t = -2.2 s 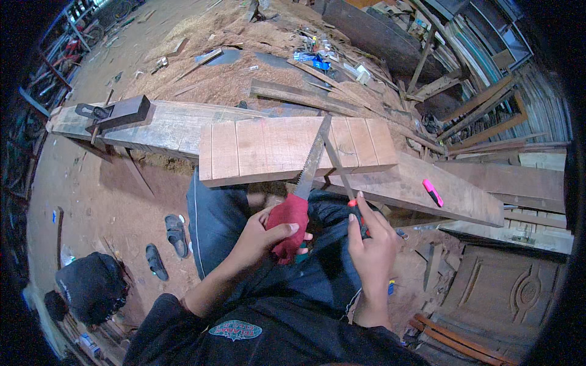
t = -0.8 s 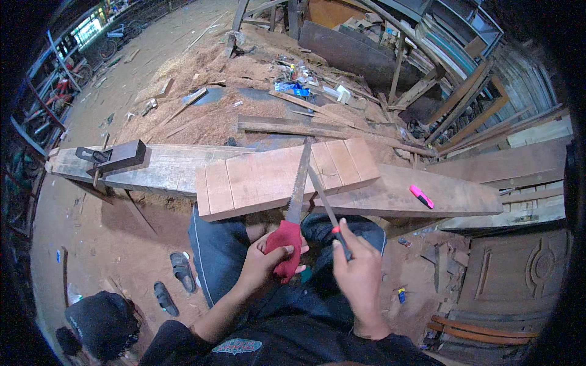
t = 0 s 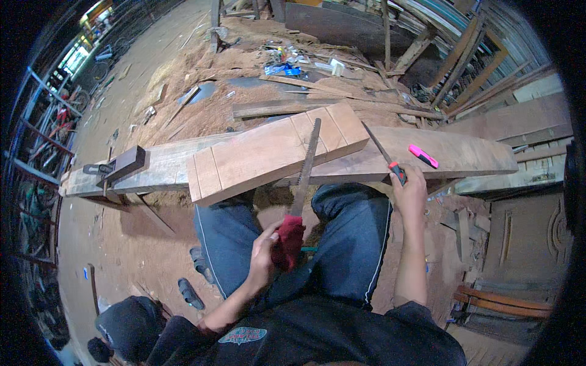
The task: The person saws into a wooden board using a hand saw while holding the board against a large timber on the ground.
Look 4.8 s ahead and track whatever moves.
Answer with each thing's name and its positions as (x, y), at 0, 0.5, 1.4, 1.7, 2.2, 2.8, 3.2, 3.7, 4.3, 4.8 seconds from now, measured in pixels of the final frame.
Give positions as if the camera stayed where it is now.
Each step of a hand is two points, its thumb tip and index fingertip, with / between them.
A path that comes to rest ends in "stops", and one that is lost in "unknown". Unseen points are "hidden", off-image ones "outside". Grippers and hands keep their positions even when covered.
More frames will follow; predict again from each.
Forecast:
hand saw with red cloth-wrapped handle: (299, 197) (332, 195) (325, 168) (317, 174) (319, 173) (309, 153) (314, 166) (344, 259) (305, 220) (306, 218)
thick pale wooden board with saw cuts: (277, 151) (277, 151) (272, 153) (275, 154) (281, 154) (279, 154) (278, 148) (278, 149) (271, 146) (237, 150)
left hand: (277, 232)/(290, 217) (318, 241)/(318, 216) (263, 188)/(237, 135) (266, 187)/(240, 133) (264, 183)/(242, 133) (261, 184)/(240, 134) (261, 183)/(240, 132) (259, 182)/(238, 134) (232, 181)/(247, 153) (192, 188)/(205, 142)
right hand: (394, 174)/(401, 165) (334, 236)/(339, 203) (322, 218)/(337, 178) (324, 215)/(330, 175) (326, 218)/(332, 179) (317, 198)/(317, 160) (322, 213)/(324, 176) (353, 294)/(351, 265) (312, 237)/(310, 215) (312, 237)/(311, 216)

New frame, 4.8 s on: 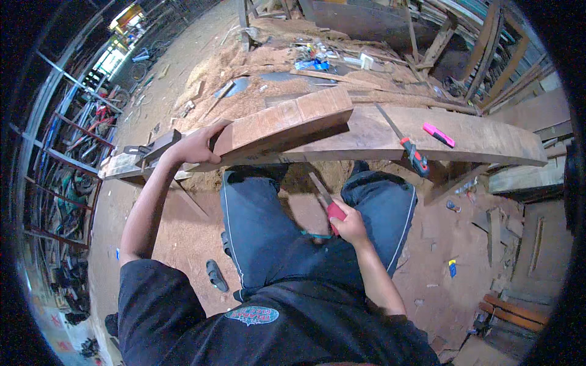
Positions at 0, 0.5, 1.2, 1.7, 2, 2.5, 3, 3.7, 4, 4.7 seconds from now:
hand saw with red cloth-wrapped handle: (327, 199) (336, 200) (346, 218) (301, 128) (288, 118) (281, 117) (284, 112) (281, 121) (284, 121) (276, 109)
left hand: (218, 161)/(232, 122) (236, 151)/(235, 122) (277, 133)/(260, 116) (280, 134)/(262, 121) (279, 134)/(263, 121) (279, 132)/(263, 118) (281, 131)/(267, 116) (279, 132)/(264, 113) (280, 132)/(267, 109) (279, 130)/(262, 113)
right hand: (332, 218)/(333, 197) (338, 215)/(340, 195) (361, 241)/(357, 215) (315, 169)/(313, 131) (302, 154)/(298, 118) (290, 151)/(290, 117) (295, 146)/(292, 112) (290, 157)/(291, 121) (294, 157)/(294, 124) (286, 146)/(284, 114)

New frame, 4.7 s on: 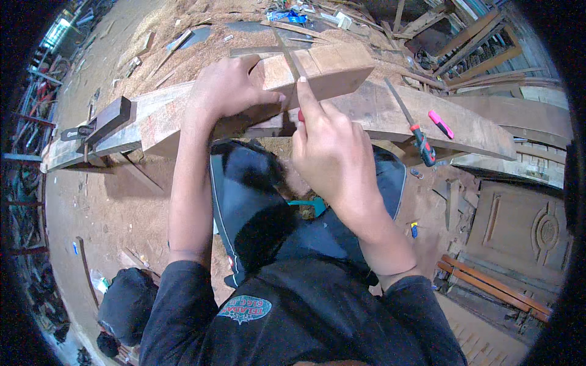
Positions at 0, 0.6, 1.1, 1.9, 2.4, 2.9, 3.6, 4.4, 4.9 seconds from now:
hand saw with red cloth-wrapped handle: (295, 73) (306, 92) (313, 98) (303, 86) (310, 96) (313, 102) (312, 96) (328, 130) (323, 122)
right hand: (306, 126)/(306, 82) (320, 153)/(318, 105) (327, 154)/(325, 112) (316, 143)/(316, 96) (322, 154)/(324, 106) (325, 157)/(325, 111) (324, 155)/(325, 104) (340, 191)/(340, 141) (336, 185)/(338, 132)

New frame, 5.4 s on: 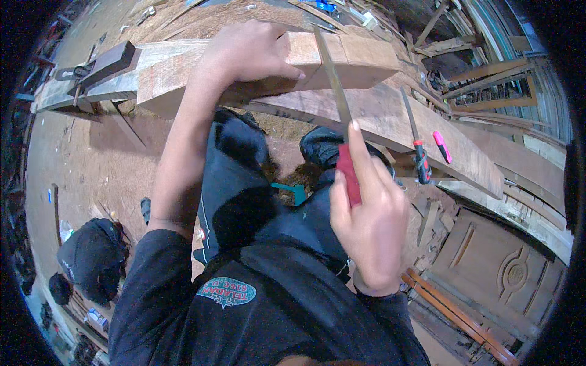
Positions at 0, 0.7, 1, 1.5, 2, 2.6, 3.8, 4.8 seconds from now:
hand saw with red cloth-wrapped handle: (342, 108) (343, 94) (343, 105) (336, 102) (362, 77) (336, 58) (340, 56) (334, 57)
left hand: (295, 75)/(274, 44) (302, 70)/(272, 42) (298, 70)/(269, 42) (301, 73)/(275, 41) (301, 72)/(277, 42) (302, 71)/(277, 49) (303, 75)/(282, 40) (304, 73)/(280, 55)
right hand: (346, 178)/(353, 126) (339, 157)/(355, 104) (338, 168)/(350, 120) (335, 146)/(357, 112) (333, 115)/(341, 102) (323, 80)/(333, 83) (326, 76)/(337, 80) (320, 81)/(334, 80)

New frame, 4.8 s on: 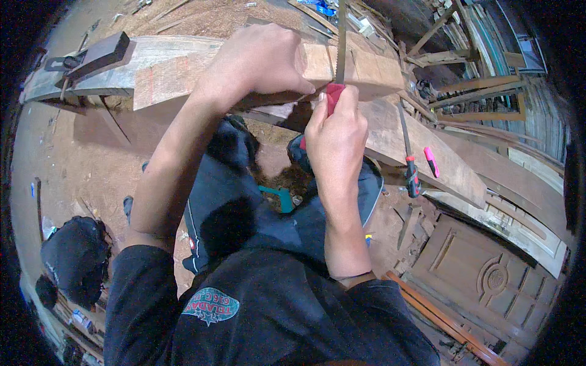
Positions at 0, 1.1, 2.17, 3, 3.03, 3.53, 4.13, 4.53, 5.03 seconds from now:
hand saw with red cloth-wrapped handle: (340, 73) (324, 122) (348, 202) (343, 147) (344, 149) (343, 147) (342, 144) (344, 130) (345, 142)
left hand: (307, 86)/(283, 64) (305, 80)/(273, 56) (300, 80)/(272, 44) (303, 95)/(276, 55) (303, 95)/(276, 55) (302, 84)/(281, 48) stops
right hand: (323, 96)/(337, 96) (314, 147)/(323, 145) (333, 238)/(351, 219) (337, 196)/(358, 159) (337, 198)/(358, 161) (332, 199)/(356, 158) (338, 195)/(353, 154) (342, 180)/(356, 139) (335, 188)/(349, 152)

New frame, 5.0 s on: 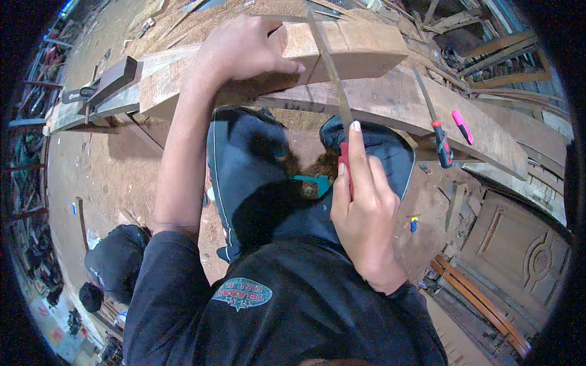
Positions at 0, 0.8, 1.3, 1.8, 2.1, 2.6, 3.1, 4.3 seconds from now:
hand saw with red cloth-wrapped handle: (344, 108) (340, 91) (344, 93) (340, 92) (339, 90) (346, 96) (335, 77) (335, 73)
right hand: (345, 160)/(349, 118) (343, 151)/(347, 104) (349, 154)/(359, 106) (344, 148)/(351, 101) (346, 145)/(351, 98) (349, 148)/(353, 99) (343, 138)/(347, 84) (346, 127)/(349, 78)

